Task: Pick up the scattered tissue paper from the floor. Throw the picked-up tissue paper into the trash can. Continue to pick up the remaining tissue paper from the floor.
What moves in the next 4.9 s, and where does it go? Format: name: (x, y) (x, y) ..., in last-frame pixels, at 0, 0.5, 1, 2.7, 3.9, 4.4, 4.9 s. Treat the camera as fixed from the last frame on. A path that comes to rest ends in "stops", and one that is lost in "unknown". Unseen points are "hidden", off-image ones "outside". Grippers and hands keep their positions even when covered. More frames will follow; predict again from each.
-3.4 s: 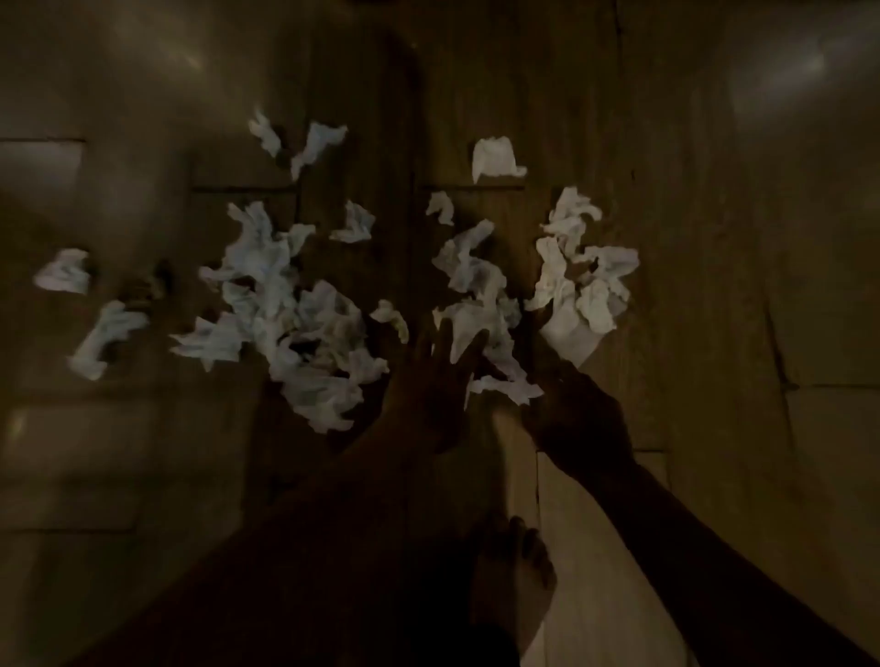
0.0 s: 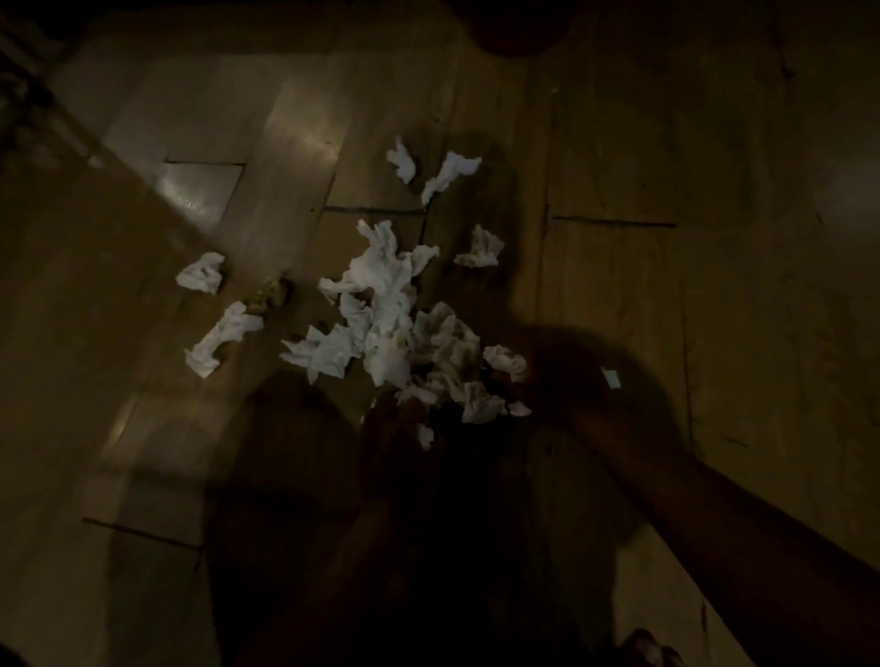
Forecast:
bunch of white tissues: (609, 378) (534, 362) (459, 345) outside hidden hidden hidden
bunch of white tissues: (419, 429) (402, 395) (385, 362) outside hidden hidden hidden
clump of crumpled white tissues: (443, 360) (421, 352) (399, 344) outside hidden hidden hidden
large crumpled white tissue: (381, 265) (381, 265) (381, 265) hidden hidden hidden (384, 311)
small white tissue scrap: (401, 161) (401, 161) (401, 161) (401, 161) (401, 161) (401, 161) (403, 193)

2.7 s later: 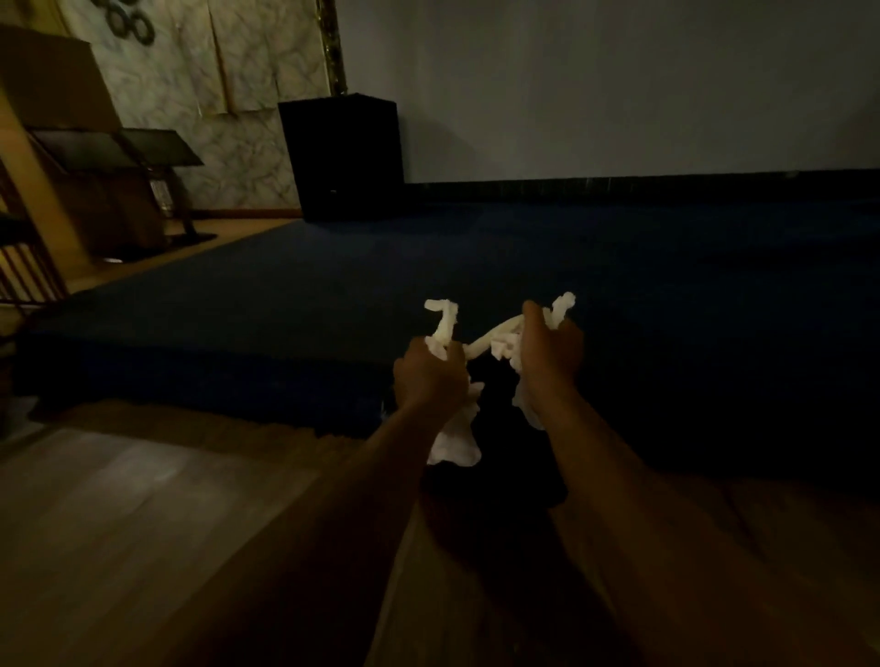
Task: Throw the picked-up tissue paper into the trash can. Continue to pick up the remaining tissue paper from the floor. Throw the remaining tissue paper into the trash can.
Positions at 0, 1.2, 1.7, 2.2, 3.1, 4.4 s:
large crumpled white tissue: hidden hidden hidden outside outside (15, 619)
white tissue wad: outside outside outside outside outside (137, 595)

